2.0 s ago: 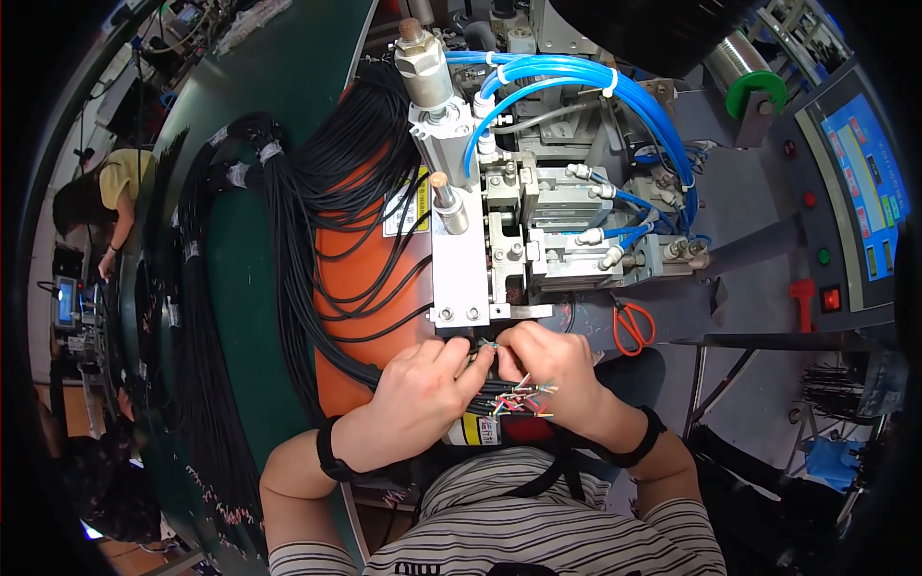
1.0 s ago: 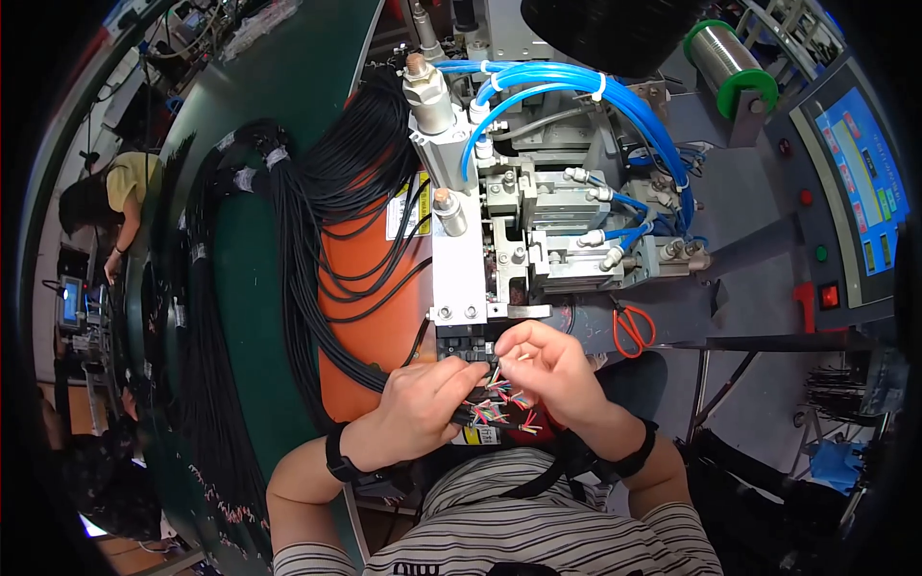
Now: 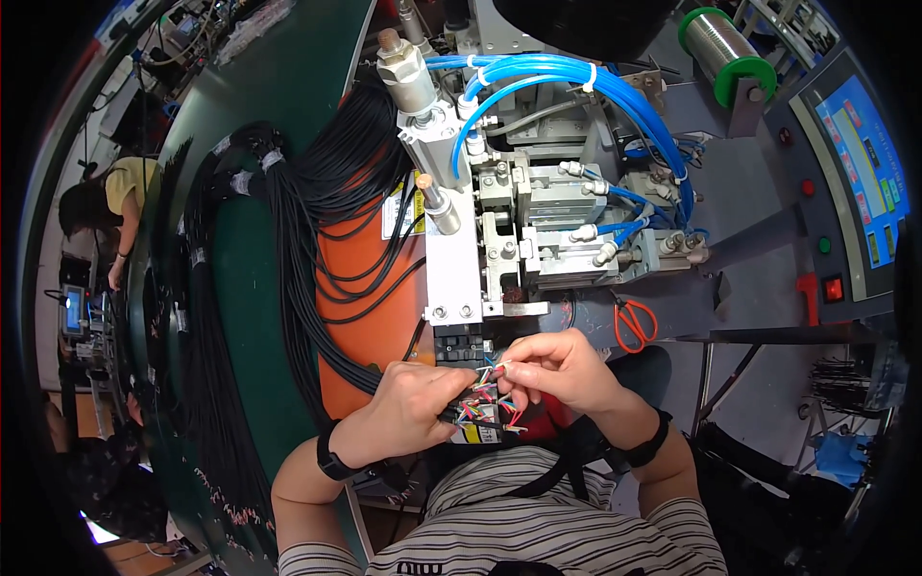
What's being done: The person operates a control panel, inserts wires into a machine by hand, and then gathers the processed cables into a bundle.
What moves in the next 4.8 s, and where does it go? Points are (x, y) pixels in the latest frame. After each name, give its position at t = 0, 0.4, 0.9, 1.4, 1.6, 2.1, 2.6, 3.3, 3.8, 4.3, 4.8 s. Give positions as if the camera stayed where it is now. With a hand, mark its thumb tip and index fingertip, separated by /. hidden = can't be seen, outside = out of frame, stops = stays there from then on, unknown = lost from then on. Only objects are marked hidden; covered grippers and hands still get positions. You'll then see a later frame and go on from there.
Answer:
left hand: (459, 411)/(474, 378) (460, 414)/(475, 386) (444, 395)/(465, 344) (449, 396)/(480, 348) (452, 393)/(489, 351) (455, 388)/(483, 348) (429, 393)/(444, 351) (472, 398)/(483, 362) (476, 394)/(471, 370) (465, 409)/(474, 381) (455, 398)/(472, 359)
right hand: (510, 368)/(491, 369) (502, 383)/(502, 382) (502, 352)/(505, 349) (499, 355)/(505, 351) (501, 354)/(508, 352) (504, 346)/(504, 340) (494, 361)/(491, 346) (506, 365)/(488, 347) (499, 372)/(490, 347) (499, 371)/(483, 360) (501, 363)/(507, 360)

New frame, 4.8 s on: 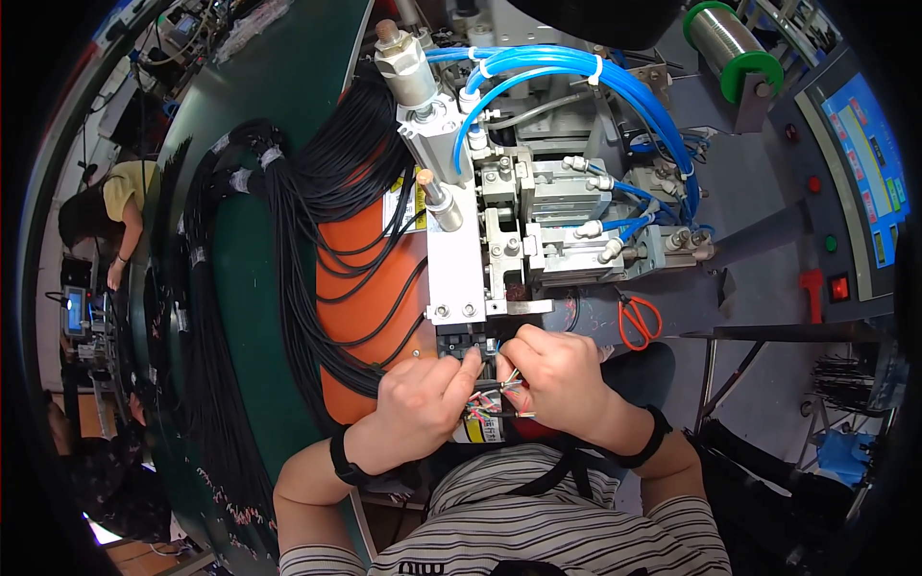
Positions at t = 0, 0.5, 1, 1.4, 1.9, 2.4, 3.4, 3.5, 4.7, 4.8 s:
left hand: (458, 398)/(475, 359) (460, 393)/(487, 350) (465, 386)/(490, 346) (463, 389)/(488, 351) (421, 372)/(433, 340) (468, 399)/(476, 364) (491, 390)/(480, 374) (491, 390)/(479, 374) (453, 391)/(480, 347) (456, 390)/(480, 346)
right hand: (504, 363)/(510, 359) (506, 356)/(505, 347) (507, 352)/(505, 340) (503, 346)/(503, 336) (507, 350)/(512, 341) (511, 352)/(489, 348) (508, 369)/(491, 347) (508, 368)/(490, 349) (504, 351)/(510, 348) (504, 352)/(510, 346)

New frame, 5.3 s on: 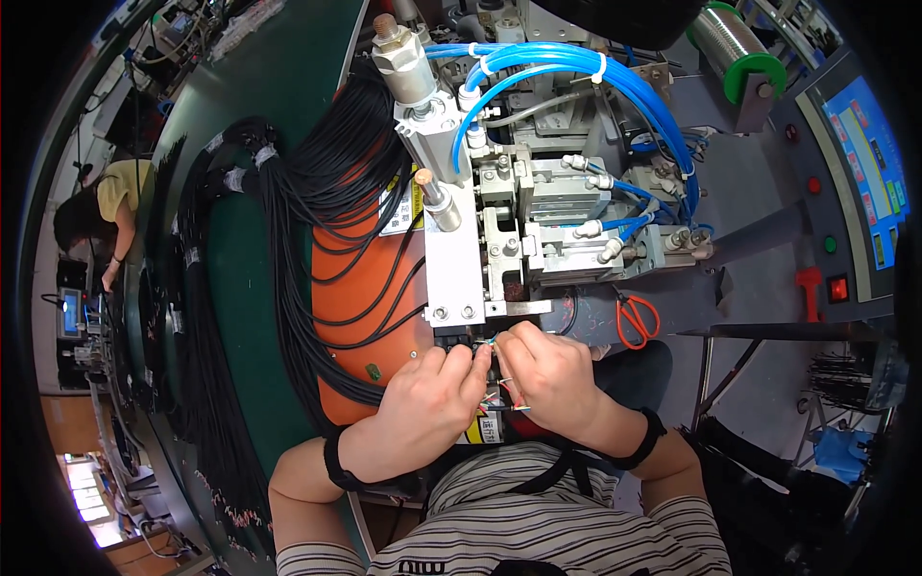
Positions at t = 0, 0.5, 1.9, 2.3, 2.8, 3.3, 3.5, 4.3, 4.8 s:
left hand: (465, 391)/(490, 347) (465, 388)/(484, 346) (461, 386)/(484, 350) (469, 395)/(485, 362) (472, 394)/(478, 364) (472, 399)/(476, 387) (472, 405)/(477, 385) (455, 399)/(479, 358) (443, 390)/(473, 341)
right hand: (502, 355)/(503, 342) (501, 349)/(503, 341) (518, 350)/(506, 340) (508, 363)/(491, 344) (508, 357)/(485, 352) (507, 360)/(493, 352) (509, 356)/(499, 351) (506, 353)/(512, 353) (503, 352)/(506, 346)

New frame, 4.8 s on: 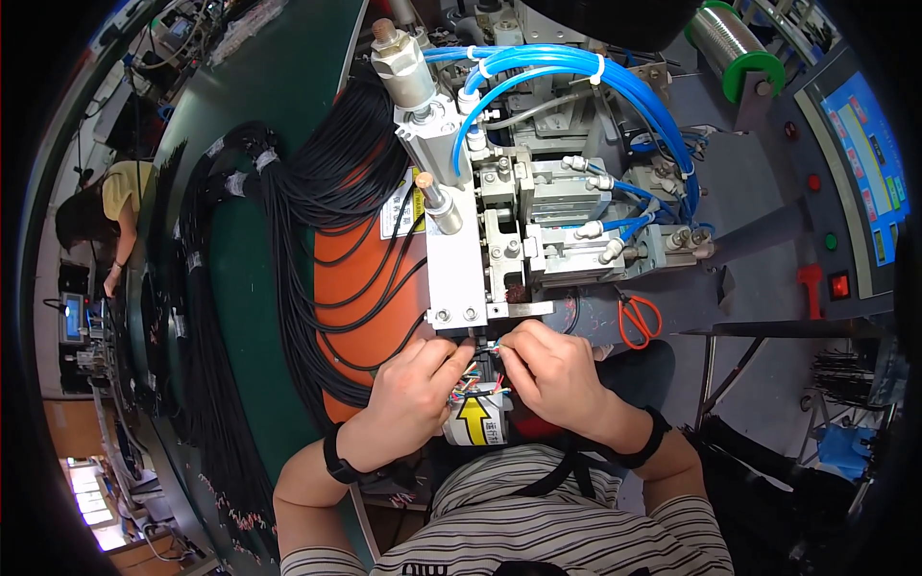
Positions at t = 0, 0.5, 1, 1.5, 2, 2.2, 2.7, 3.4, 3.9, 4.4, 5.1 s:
left hand: (446, 392)/(475, 343) (457, 398)/(494, 353) (409, 380)/(435, 351) (463, 405)/(478, 365) (461, 400)/(468, 373) (460, 393)/(465, 370) (474, 394)/(469, 383) (481, 403)/(476, 393) (474, 411)/(473, 397) (475, 396)/(476, 373) (455, 387)/(477, 348)
right hand: (506, 354)/(508, 348) (512, 355)/(511, 347) (506, 347)/(512, 342) (442, 409)/(433, 388) (502, 369)/(494, 346) (500, 372)/(489, 357) (481, 375)/(471, 358) (509, 381)/(488, 373) (507, 379)/(492, 375) (493, 370)/(500, 365) (506, 354)/(510, 349)

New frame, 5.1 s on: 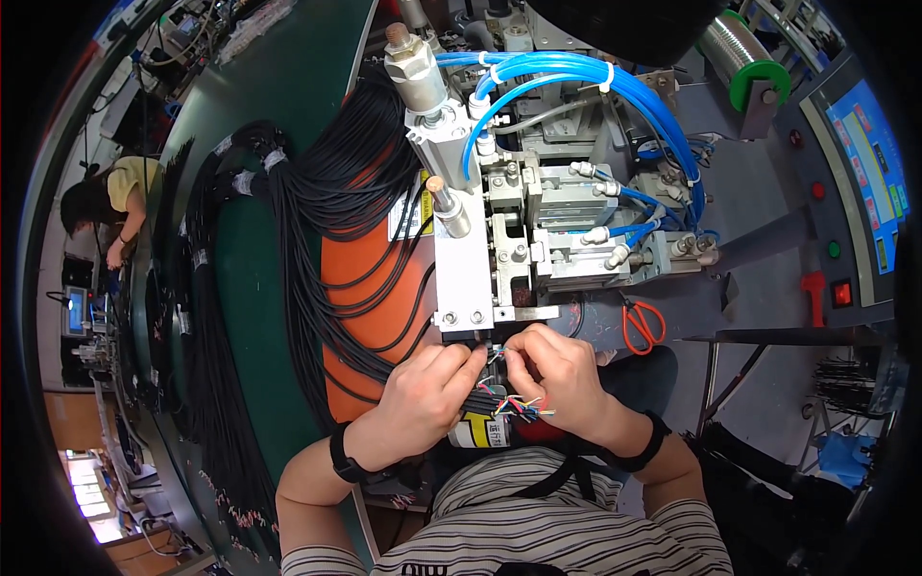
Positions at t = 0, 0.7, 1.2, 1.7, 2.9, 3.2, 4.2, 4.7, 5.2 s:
left hand: (459, 389)/(482, 350) (470, 387)/(491, 353) (431, 380)/(457, 348) (447, 400)/(462, 367) (481, 389)/(477, 380) (483, 386)/(478, 381) (468, 430)/(458, 424) (450, 399)/(482, 350) (452, 397)/(477, 353)
right hand: (510, 357)/(514, 353) (509, 356)/(515, 350) (513, 345)/(514, 341) (487, 393)/(477, 366) (484, 378)/(482, 355) (511, 366)/(500, 352) (500, 400)/(493, 403) (509, 360)/(522, 358) (507, 362)/(513, 352)

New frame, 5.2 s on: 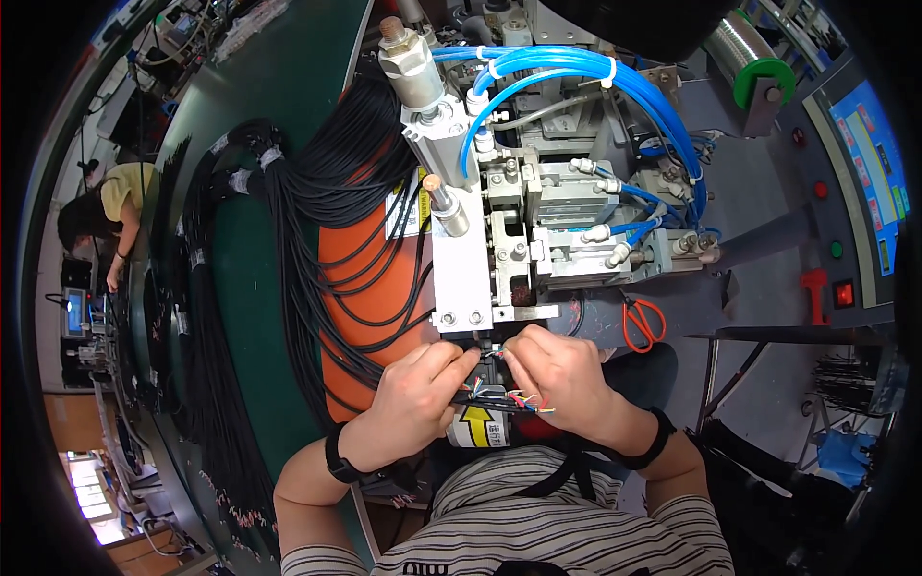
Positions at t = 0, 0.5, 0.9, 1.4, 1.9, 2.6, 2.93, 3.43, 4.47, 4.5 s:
left hand: (452, 396)/(476, 352) (453, 394)/(483, 349) (461, 397)/(494, 353) (462, 391)/(492, 347) (457, 391)/(486, 344) (459, 393)/(490, 354) (430, 383)/(465, 348) (456, 389)/(455, 358) (482, 398)/(492, 370) (481, 398)/(491, 370)
right hand: (507, 361)/(512, 352) (507, 364)/(515, 355) (505, 363)/(518, 361) (508, 362)/(519, 355) (511, 352)/(509, 337) (510, 354)/(512, 352) (503, 347)/(511, 344) (467, 401)/(458, 378) (507, 386)/(493, 353) (506, 389)/(492, 353)

